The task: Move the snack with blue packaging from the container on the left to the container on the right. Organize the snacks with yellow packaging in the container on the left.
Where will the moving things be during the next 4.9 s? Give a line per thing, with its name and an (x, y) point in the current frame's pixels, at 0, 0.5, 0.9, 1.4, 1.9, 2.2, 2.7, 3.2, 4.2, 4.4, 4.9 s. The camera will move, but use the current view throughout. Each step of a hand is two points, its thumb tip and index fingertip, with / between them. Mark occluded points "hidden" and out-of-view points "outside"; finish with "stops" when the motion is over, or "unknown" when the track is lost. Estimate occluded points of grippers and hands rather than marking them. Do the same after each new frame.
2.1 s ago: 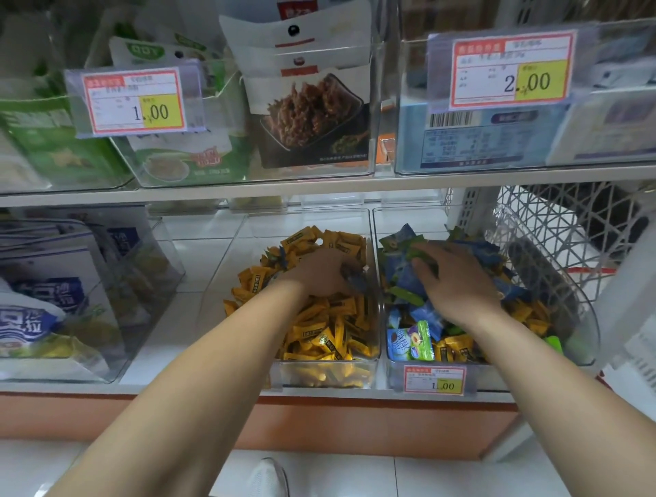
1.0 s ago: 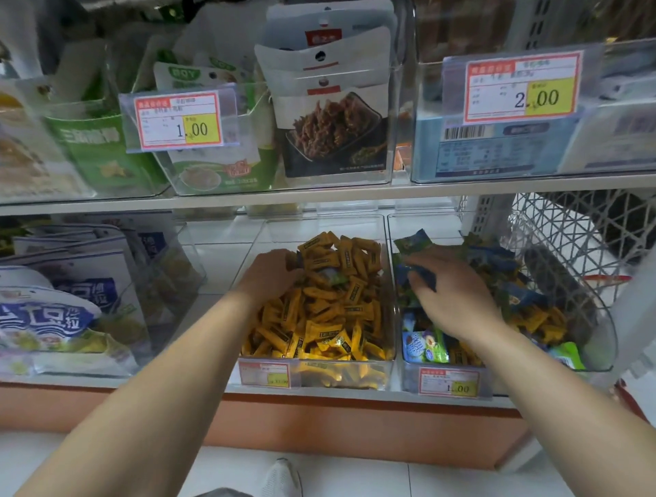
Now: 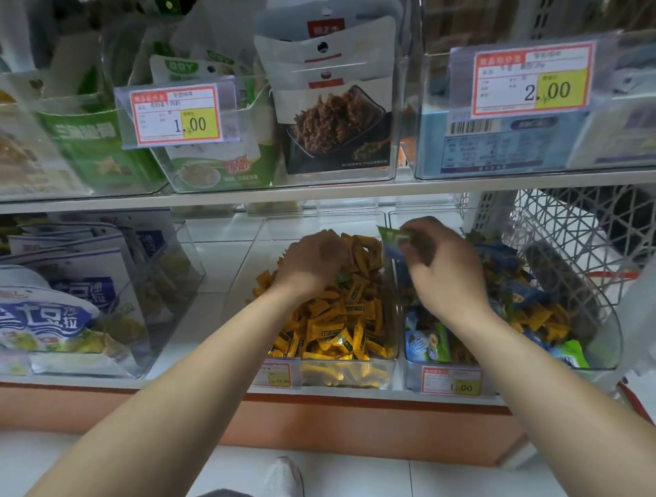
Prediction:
blue and green snack packet: (396, 244) (417, 248) hidden hidden hidden hidden hidden hidden hidden hidden hidden
blue and green snack packet: (338, 272) (344, 270) (365, 285) (369, 262) (381, 257) hidden hidden hidden hidden hidden hidden
blue and green snack packet: hidden hidden hidden hidden (275, 257) (283, 255) (293, 252) (269, 245) (213, 253) (266, 255) (373, 281)
blue and green snack packet: hidden hidden hidden hidden hidden hidden hidden (258, 261) (282, 243) (299, 266) (374, 307)
left hand: (342, 252)/(346, 249) (345, 273)/(345, 263) (368, 295)/(363, 273) (363, 280)/(349, 241) (237, 282)/(232, 257) (240, 288)/(241, 268) (243, 284)/(241, 265) (246, 273)/(230, 247) (223, 255)/(223, 252) (276, 262)/(270, 252) (356, 276)/(359, 280)
right hand: (404, 239)/(400, 230) (415, 258)/(419, 238) (395, 279)/(391, 259) (371, 260)/(371, 242) (367, 257)/(376, 252) (286, 251)/(284, 239) (296, 260)/(294, 247) (278, 231)/(279, 230) (288, 233)/(286, 234) (307, 247)/(289, 243) (376, 275)/(371, 263)

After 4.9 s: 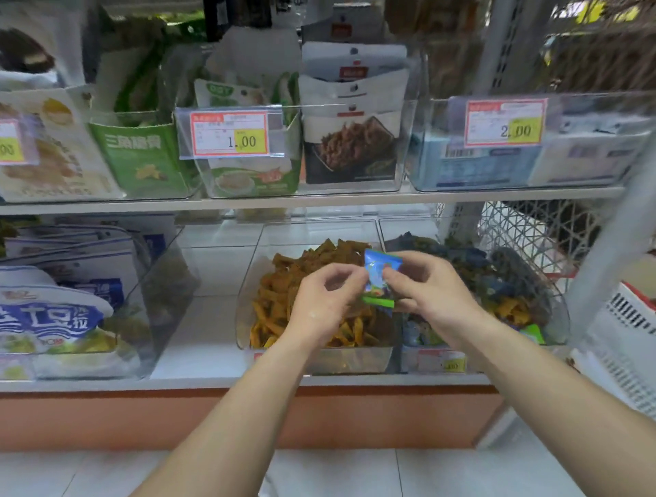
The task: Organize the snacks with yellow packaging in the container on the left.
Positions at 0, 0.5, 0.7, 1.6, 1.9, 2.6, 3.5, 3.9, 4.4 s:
blue and green snack packet: hidden hidden hidden hidden hidden (339, 260) (341, 263) (387, 253) (396, 250)
left hand: (364, 272)/(366, 275) (346, 280)/(342, 270) (363, 253)/(358, 238) unknown
right hand: (382, 271)/(376, 260) (445, 244)/(451, 228) (398, 249)/(401, 231) (382, 279)/(383, 247) (381, 279)/(383, 246) (380, 279)/(384, 246) (376, 280)/(383, 247) (391, 250)/(387, 248) (398, 246)/(400, 245)

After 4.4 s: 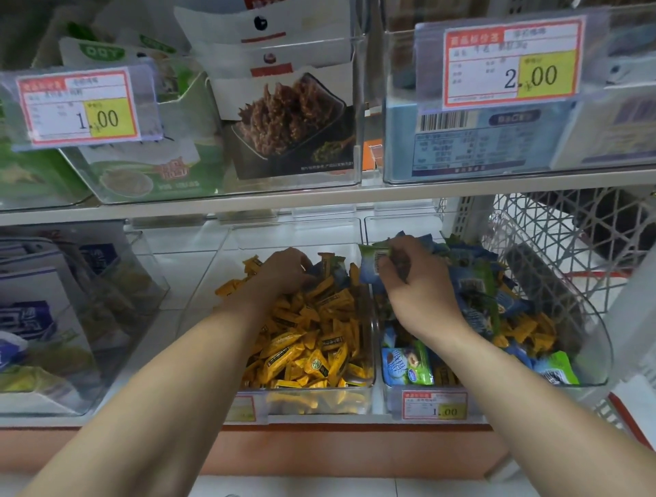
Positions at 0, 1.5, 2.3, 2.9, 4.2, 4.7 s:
blue and green snack packet: (373, 261) (381, 259) (409, 255) hidden hidden hidden
blue and green snack packet: (336, 272) (347, 270) (374, 257) hidden hidden hidden
blue and green snack packet: hidden hidden hidden (316, 269) (343, 244) (379, 270)
left hand: (316, 276)/(309, 268) (347, 267)/(342, 264) (365, 257)/(362, 250) (310, 263)/(308, 251) (349, 236)/(338, 221) (357, 255)/(359, 256)
right hand: (379, 254)/(381, 253) (390, 257)/(390, 261) (373, 259)/(391, 239) (402, 276)/(413, 243) (386, 262)/(401, 220) (379, 266)/(382, 232)

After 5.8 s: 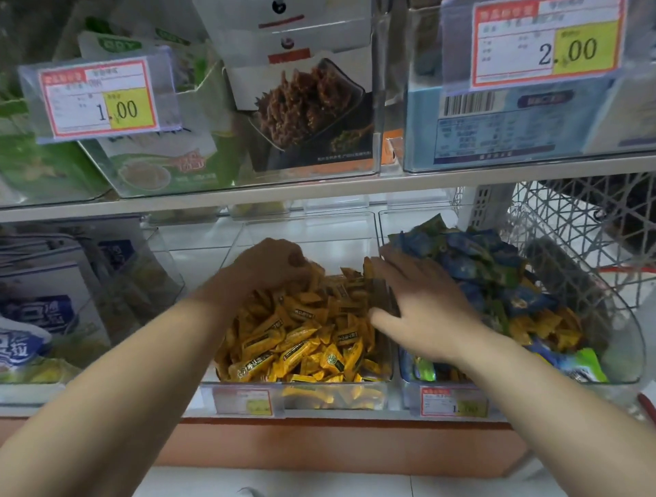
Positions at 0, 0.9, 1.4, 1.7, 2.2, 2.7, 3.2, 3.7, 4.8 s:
blue and green snack packet: hidden (321, 252) (336, 261) (332, 267) (383, 265) hidden hidden hidden hidden
left hand: (311, 270)/(299, 267) (305, 260)/(298, 252) (343, 271)/(335, 258) (336, 272)/(330, 265) (366, 266)/(368, 259) (374, 349)/(370, 300) (317, 287)/(308, 275) (335, 280)/(336, 277) (322, 262)/(324, 261)
right hand: (367, 308)/(369, 256) (371, 308)/(366, 259) (371, 305)/(366, 260) (369, 306)/(365, 258) (375, 274)/(370, 247) (387, 285)/(398, 250) (378, 317)/(374, 260) (376, 316)/(375, 258) (373, 319)/(372, 260)

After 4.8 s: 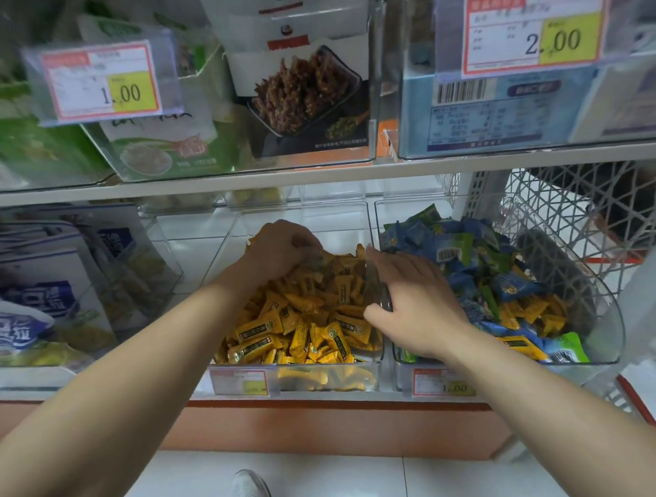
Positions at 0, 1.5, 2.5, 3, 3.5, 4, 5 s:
blue and green snack packet: hidden hidden (262, 309) (246, 296) (167, 266) (195, 289) (202, 289)
left hand: (319, 251)/(321, 249) (196, 309)/(206, 271) (205, 306)/(206, 267) (210, 306)/(206, 268) (170, 266)/(168, 262) (217, 300)/(197, 274) (212, 301)/(202, 277)
right hand: (368, 304)/(367, 248) (226, 330)/(227, 299) (286, 301)/(291, 289) (248, 301)/(241, 290) (226, 272)/(228, 276) (272, 313)/(276, 304) (246, 306)/(242, 306)

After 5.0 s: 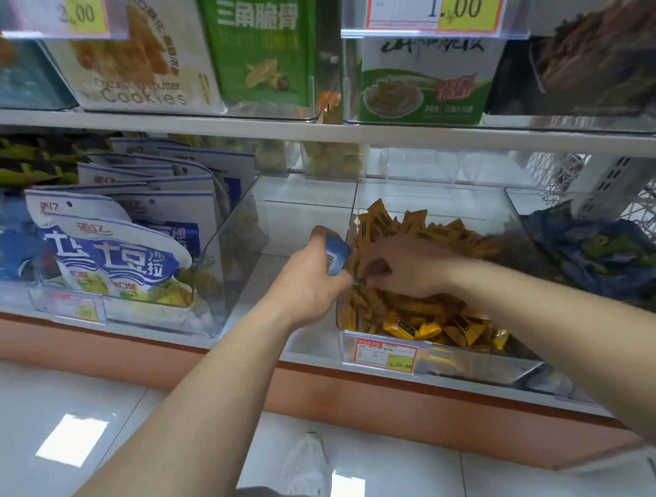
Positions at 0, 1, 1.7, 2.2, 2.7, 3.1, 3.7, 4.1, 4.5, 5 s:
blue and green snack packet: (336, 253) (332, 255) (341, 239) (315, 226) (309, 240) (310, 249) (312, 230) (383, 237) (431, 244) (440, 230)
blue and green snack packet: hidden (365, 281) (365, 225) (328, 216) (324, 234) (325, 241) (329, 218) hidden hidden hidden
blue and green snack packet: hidden hidden hidden hidden hidden hidden hidden (451, 274) (463, 245) (476, 231)
yellow snack packet: hidden hidden hidden hidden hidden hidden (418, 283) (471, 246) (486, 233) hidden
left hand: (351, 267)/(339, 240) (350, 264)/(335, 246) (326, 198)/(343, 214) (333, 222)/(314, 200) (329, 245)/(307, 220) (332, 252)/(310, 231) (339, 231)/(317, 213) (411, 243)/(381, 218) (452, 245)/(448, 240) (464, 230)/(450, 227)
right hand: (365, 277)/(358, 277) (368, 291)/(361, 274) (380, 242)/(380, 218) (346, 245)/(356, 234) (368, 293)/(376, 278) (372, 307)/(369, 286) (416, 307)/(400, 291) (448, 267)/(439, 246) (464, 247)/(461, 230) (479, 220)/(474, 188)

